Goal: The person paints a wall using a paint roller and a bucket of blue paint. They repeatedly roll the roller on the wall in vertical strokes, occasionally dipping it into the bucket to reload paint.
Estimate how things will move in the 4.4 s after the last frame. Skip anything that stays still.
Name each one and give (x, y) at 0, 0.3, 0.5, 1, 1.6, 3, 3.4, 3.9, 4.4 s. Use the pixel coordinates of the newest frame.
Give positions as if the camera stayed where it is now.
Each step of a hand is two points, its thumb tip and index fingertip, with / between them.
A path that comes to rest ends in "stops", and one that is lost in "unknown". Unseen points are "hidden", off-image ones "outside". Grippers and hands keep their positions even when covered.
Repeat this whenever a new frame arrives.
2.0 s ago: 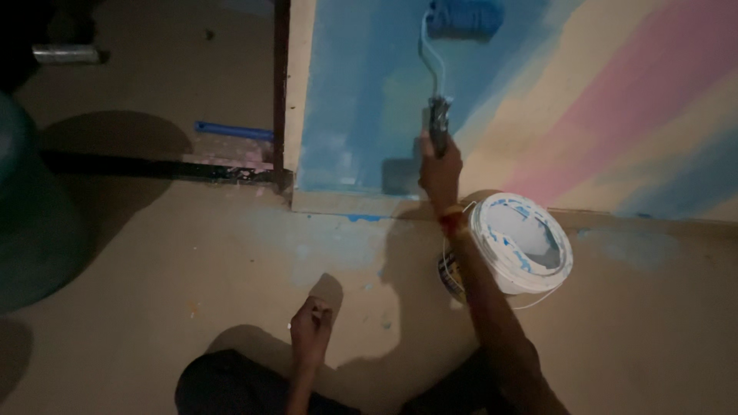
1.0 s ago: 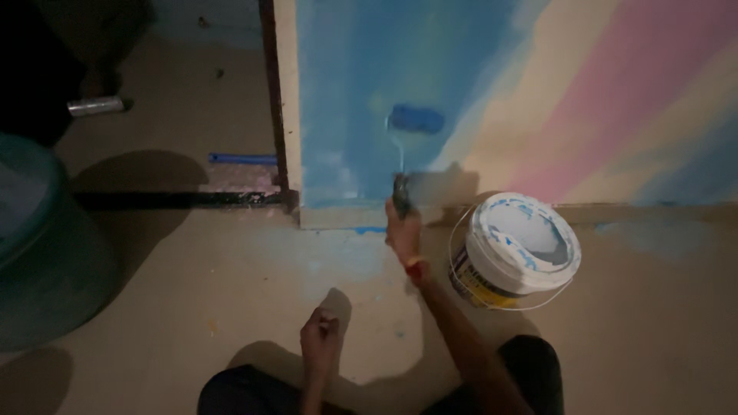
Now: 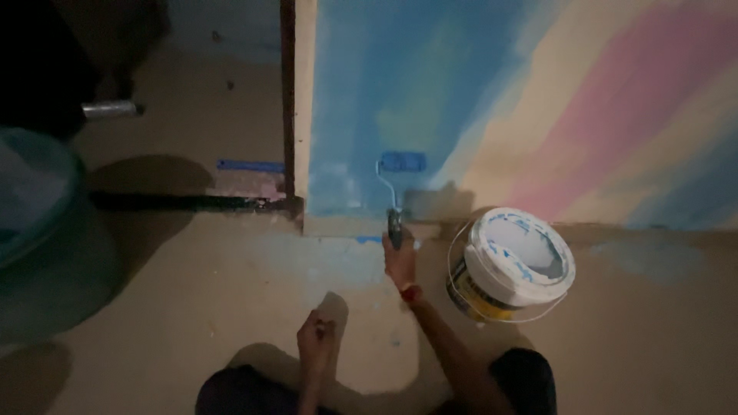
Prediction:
small blue paint roller with black handle: (394, 196) (410, 129) (395, 147) (381, 139) (384, 178) (459, 159) (470, 113) (440, 179) (480, 111)
left hand: (330, 320)/(327, 323) (335, 321)/(334, 328) (336, 322)/(336, 325) (335, 325)/(332, 329) (334, 326)/(333, 330) (345, 327)/(340, 321) (353, 328)/(350, 323) stops
right hand: (385, 233)/(393, 229) (395, 182)/(398, 193) (380, 196)/(383, 207) (366, 185)/(369, 194) (372, 221)/(376, 226) (444, 216)/(443, 229) (478, 159)/(452, 182) (452, 221)/(435, 231) (490, 161)/(468, 178)

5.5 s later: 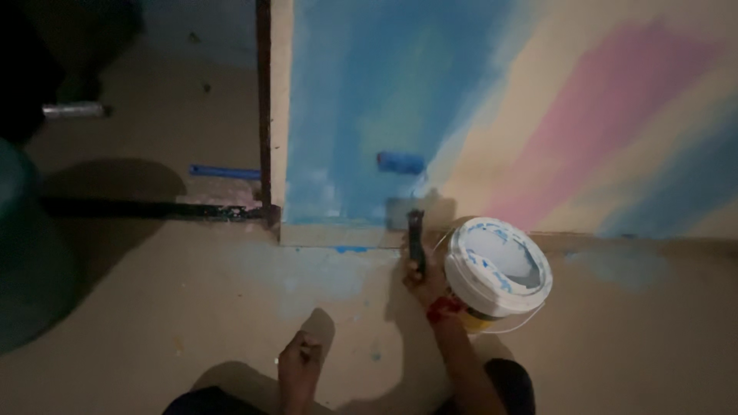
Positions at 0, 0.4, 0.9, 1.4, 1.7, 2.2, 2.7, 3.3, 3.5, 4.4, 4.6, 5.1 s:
small blue paint roller with black handle: (416, 202) (414, 198) (416, 183) (409, 209) (424, 164) (406, 189) (406, 168) (394, 188) (382, 223) (372, 195) (370, 204) (344, 215)
left hand: (315, 342)/(313, 349) (308, 344)/(307, 348) (312, 344)/(309, 345) (319, 350)/(323, 359) (318, 349)/(313, 346) (315, 352)/(311, 341) (313, 344)/(303, 334) (308, 336)/(306, 332) (310, 340)/(299, 327) (347, 281)/(334, 276) (383, 233)/(365, 239) (350, 235)/(348, 243)
right hand: (427, 242)/(412, 249) (431, 240)/(408, 246) (424, 221)/(407, 234) (424, 249)/(408, 252) (434, 204)/(416, 218) (409, 234)/(393, 236) (415, 207)/(396, 219) (399, 227)/(386, 234) (387, 251)/(372, 269) (379, 244)/(361, 246) (375, 245)/(362, 250) (388, 321)/(381, 323)

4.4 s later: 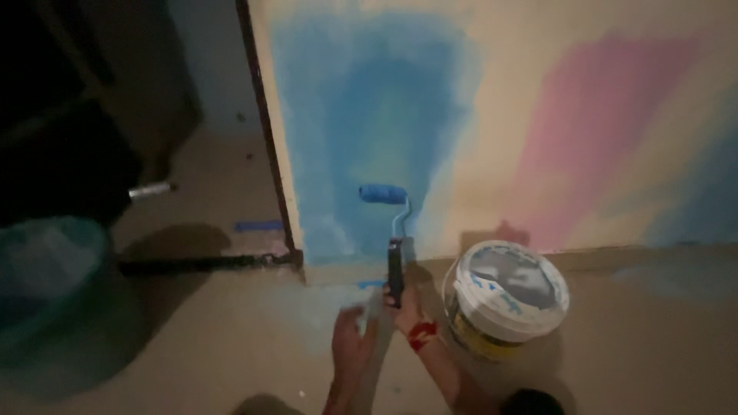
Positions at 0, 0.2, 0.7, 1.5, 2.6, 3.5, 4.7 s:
small blue paint roller with black handle: (394, 231) (392, 239) (369, 252) (395, 183) (397, 218) (410, 135) (403, 204)
left hand: (373, 316)/(362, 312) (405, 266)/(390, 274) (376, 271)/(376, 279) (405, 205)/(401, 215) (406, 241)/(403, 247) (420, 162)/(415, 172) (413, 230)/(409, 241)
right hand: (406, 278)/(389, 281) (403, 279)/(391, 286) (425, 357)/(418, 359) (407, 379)/(410, 381) (433, 368)/(429, 372) (424, 369)/(423, 377) (428, 385)/(428, 387)

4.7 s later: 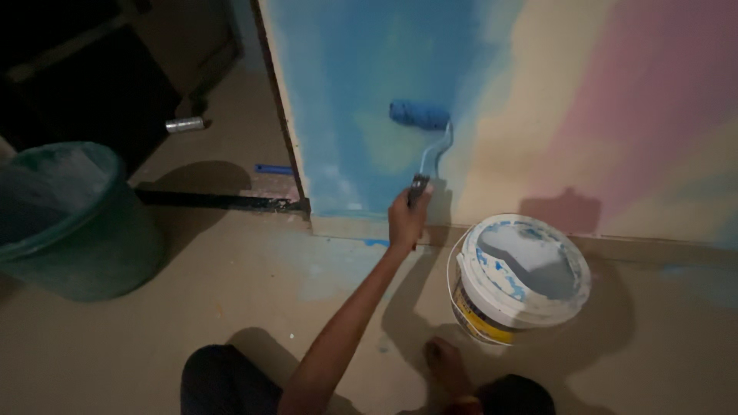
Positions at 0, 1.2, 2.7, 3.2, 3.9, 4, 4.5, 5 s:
small blue paint roller with black handle: (423, 163) (332, 222) (415, 262) (424, 240) (373, 251) (371, 255) (374, 266) (419, 256)
left hand: (429, 192)/(425, 203) (340, 239)/(340, 253) (418, 277)/(417, 286) (429, 260)/(429, 273) (378, 267)/(378, 280) (374, 270)/(374, 287) (377, 288)/(380, 296) (425, 272)/(424, 289)
right hand: (427, 347)/(427, 349) (430, 347)/(430, 341) (398, 356)/(400, 358) (411, 355)/(410, 351) stops

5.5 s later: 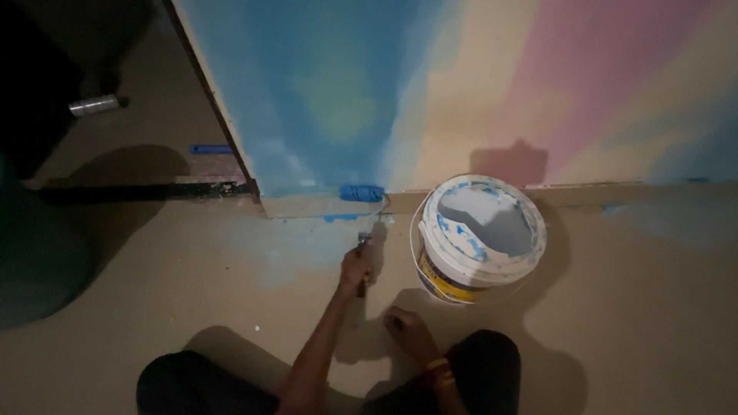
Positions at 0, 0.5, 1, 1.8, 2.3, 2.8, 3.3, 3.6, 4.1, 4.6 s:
small blue paint roller with black handle: (366, 227) (358, 230) (377, 227) (326, 225) (257, 231) (343, 220) (312, 222) (307, 225) (222, 232) (388, 269)
left hand: (370, 243)/(371, 257) (362, 242)/(363, 256) (383, 243)/(381, 259) (334, 240)/(334, 256) (268, 242)/(273, 265) (351, 232)/(353, 249) (316, 233)/(314, 253) (308, 236)/(301, 255) (233, 247)/(239, 267) (384, 295)/(389, 305)
right hand: (386, 322)/(389, 321) (383, 319)/(385, 318) (389, 320)/(388, 320) (410, 315)/(406, 310) (406, 310)/(405, 309) (409, 312)/(407, 308) (405, 313)/(405, 311) (409, 314)/(406, 309) (416, 309)/(413, 307) (394, 317)/(390, 321)

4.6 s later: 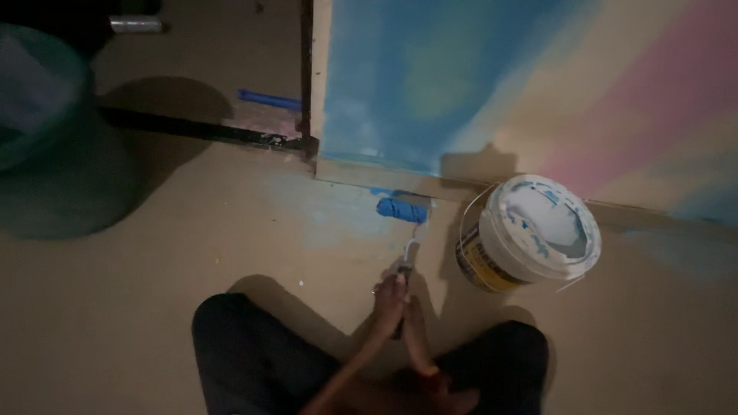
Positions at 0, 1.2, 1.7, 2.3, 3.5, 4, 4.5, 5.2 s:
small blue paint roller with black handle: (408, 250) (421, 221) (372, 214) (436, 213) (479, 105) (525, 30) (474, 121) (506, 50)
left hand: (403, 274)/(404, 284) (362, 287)/(359, 290) (353, 288)/(349, 286) (356, 283)/(353, 284) (366, 278)/(362, 280) (369, 280)/(363, 289) (374, 284)/(370, 284) (385, 282)/(384, 278)
right hand: (407, 297)/(400, 299) (418, 241)/(410, 254) (372, 237)/(368, 253) (444, 252)/(434, 265) (469, 148)/(457, 161) (503, 89)/(480, 106) (460, 162)/(449, 176) (489, 103)/(476, 122)

